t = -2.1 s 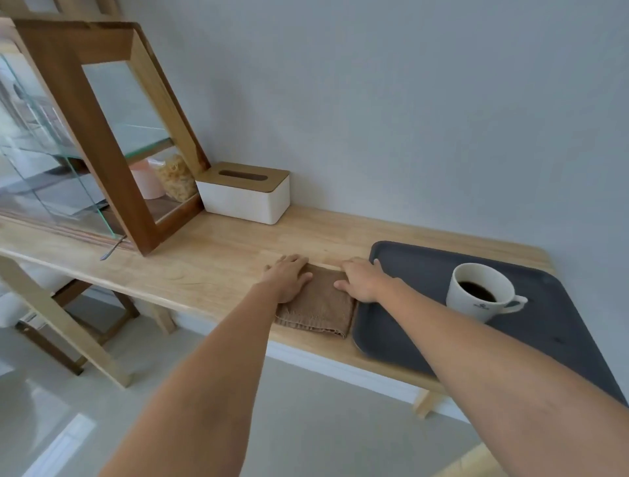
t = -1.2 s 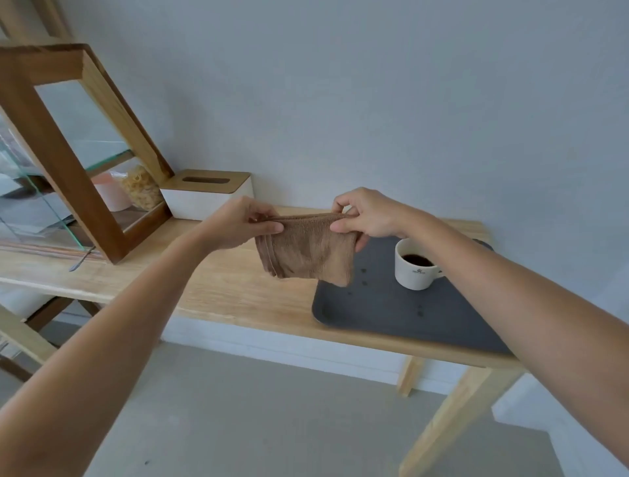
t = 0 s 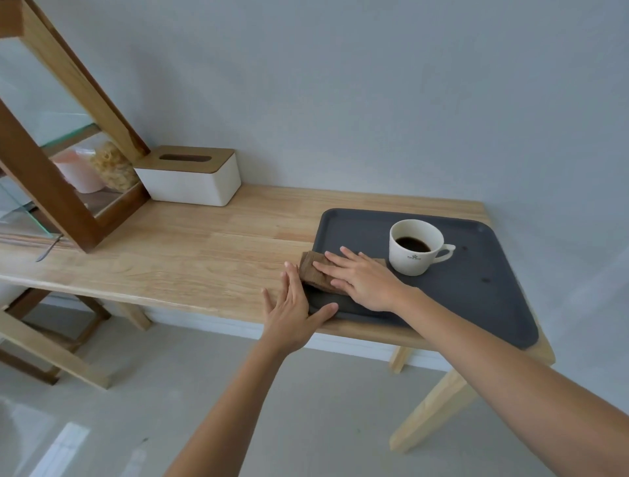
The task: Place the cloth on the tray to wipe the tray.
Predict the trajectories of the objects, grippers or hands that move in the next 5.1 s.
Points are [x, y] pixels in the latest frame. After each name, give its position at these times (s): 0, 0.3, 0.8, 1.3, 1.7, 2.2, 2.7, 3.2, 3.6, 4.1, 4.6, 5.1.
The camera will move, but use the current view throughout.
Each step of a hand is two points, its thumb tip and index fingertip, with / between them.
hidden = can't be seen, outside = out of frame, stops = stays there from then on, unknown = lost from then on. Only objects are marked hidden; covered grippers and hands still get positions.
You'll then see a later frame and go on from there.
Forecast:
brown cloth: [324, 274] [325, 236] [330, 222] [342, 275] [409, 300] [359, 291] [436, 305] [468, 312] [468, 312] [468, 312] [468, 312] [442, 293]
white coffee cup: [414, 248] [414, 248] [414, 248] [414, 248] [414, 248] [414, 248] [414, 248] [414, 248] [416, 248] [356, 234] [343, 233] [343, 233]
left hand: [335, 301]/[288, 262] [335, 301]/[297, 264] [337, 304]/[301, 264] [341, 309]/[302, 267] [340, 308]/[303, 267] [341, 310]/[305, 267] [341, 310]/[305, 267] [364, 277]/[329, 236] [411, 259]/[397, 235] [347, 244]/[338, 224] [350, 257]/[319, 236] [384, 300]/[349, 264]
right hand: [333, 278]/[316, 260] [335, 243]/[329, 224] [335, 231]/[338, 214] [354, 282]/[330, 260] [427, 307]/[395, 290] [373, 297]/[339, 273] [456, 308]/[418, 289] [466, 272]/[456, 252] [452, 249]/[437, 234] [392, 234]/[370, 222] [391, 245]/[383, 222] [432, 299]/[413, 277]

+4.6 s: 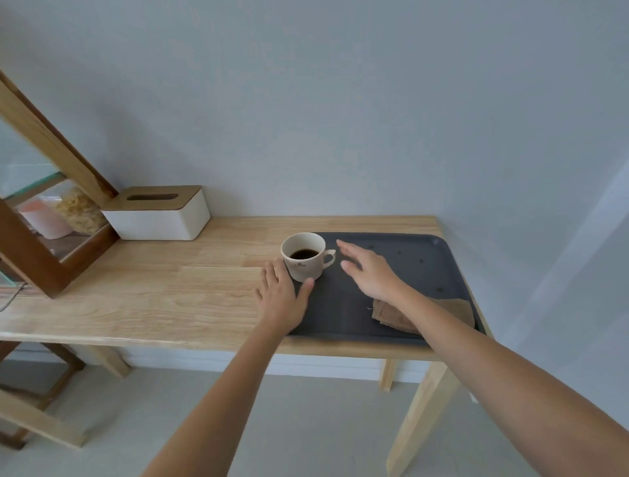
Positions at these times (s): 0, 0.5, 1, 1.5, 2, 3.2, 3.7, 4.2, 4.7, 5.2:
brown cloth: [405, 318] [388, 302] [352, 248] [368, 290] [389, 247] [391, 287] [395, 259] [407, 263] [413, 261] [431, 292]
left hand: [309, 277]/[281, 261] [344, 315]/[312, 284] [344, 314]/[311, 283] [344, 315]/[311, 284] [345, 314]/[311, 284] [345, 313]/[311, 284] [344, 314]/[311, 284] [340, 309]/[308, 284] [394, 286]/[389, 253] [402, 269]/[400, 272]
right hand: [346, 262]/[338, 242] [386, 309]/[370, 291] [349, 249]/[344, 236] [371, 296]/[357, 278] [390, 252]/[381, 237] [394, 291]/[381, 270] [395, 259]/[392, 242] [436, 276]/[430, 280] [435, 255]/[439, 267] [457, 258]/[440, 267]

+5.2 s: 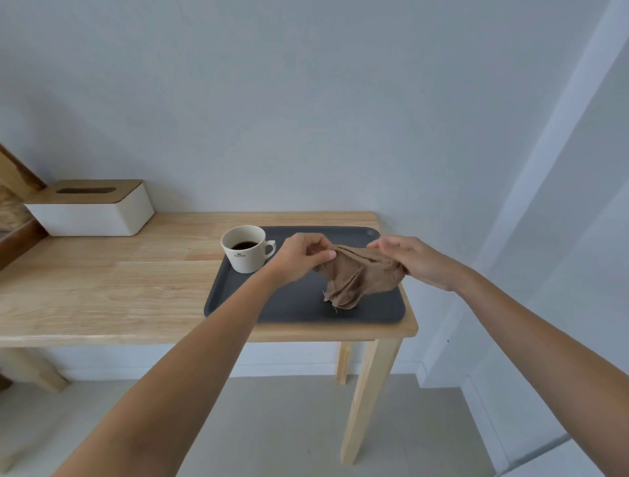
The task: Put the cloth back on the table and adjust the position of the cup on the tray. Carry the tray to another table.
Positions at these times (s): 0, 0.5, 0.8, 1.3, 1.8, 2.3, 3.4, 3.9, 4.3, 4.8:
brown cloth: [358, 274] [264, 247] [183, 267] [156, 290] [178, 295] [162, 294] [162, 294] [162, 294] [162, 294] hidden
white coffee cup: [245, 248] [245, 248] [245, 248] [245, 248] [245, 248] [243, 246] [320, 249] [320, 249] [355, 266] [529, 332]
dark gray tray: [308, 275] [308, 275] [308, 275] [308, 275] [308, 275] [308, 275] [308, 275] [318, 277] [347, 294] [485, 356]
left hand: [333, 255]/[332, 258] [267, 207]/[265, 209] [147, 230]/[149, 227] [102, 299]/[117, 286] [155, 295]/[159, 263] [224, 227]/[246, 237] [266, 239]/[257, 234] [251, 269]/[245, 259] [263, 275]/[280, 258] [385, 290]/[408, 275]
right hand: [375, 242]/[365, 252] [261, 270]/[277, 250] [212, 239]/[227, 249] [164, 288]/[174, 280] [182, 288]/[191, 265] [273, 246]/[281, 238] [362, 252]/[362, 239] [399, 279]/[404, 262] [442, 309]/[448, 288] outside

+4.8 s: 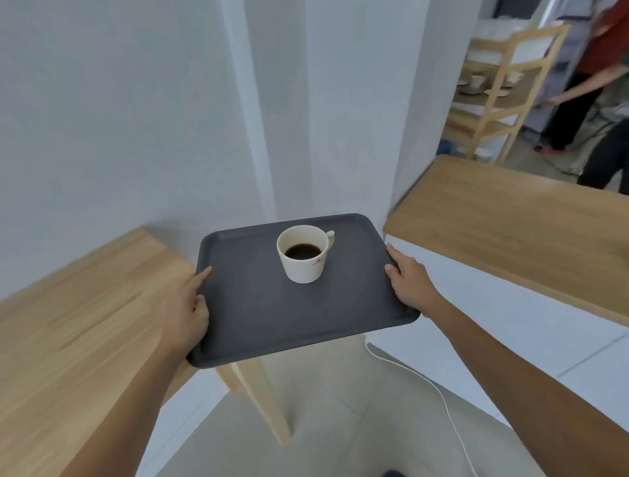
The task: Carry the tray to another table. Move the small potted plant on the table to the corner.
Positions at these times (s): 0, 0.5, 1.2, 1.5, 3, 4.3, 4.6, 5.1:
white coffee cup: [303, 253] [499, 213] [547, 208] [544, 214] [540, 218] [536, 225] stops
dark gray tray: [298, 287] [474, 246] [529, 232] [527, 235] [522, 240] stops
small succulent in white pot: hidden outside outside outside outside outside outside [583, 185]
left hand: [195, 299]/[207, 268] [381, 235]/[393, 216] [456, 214]/[470, 202] [461, 217]/[475, 204] [530, 217]/[527, 211] outside outside [585, 173]/[583, 169]
right hand: [390, 263]/[389, 243] [572, 248]/[574, 231] [612, 255]/[621, 242] [607, 262]/[615, 250] [569, 231]/[559, 230] outside outside [593, 181]/[598, 172]

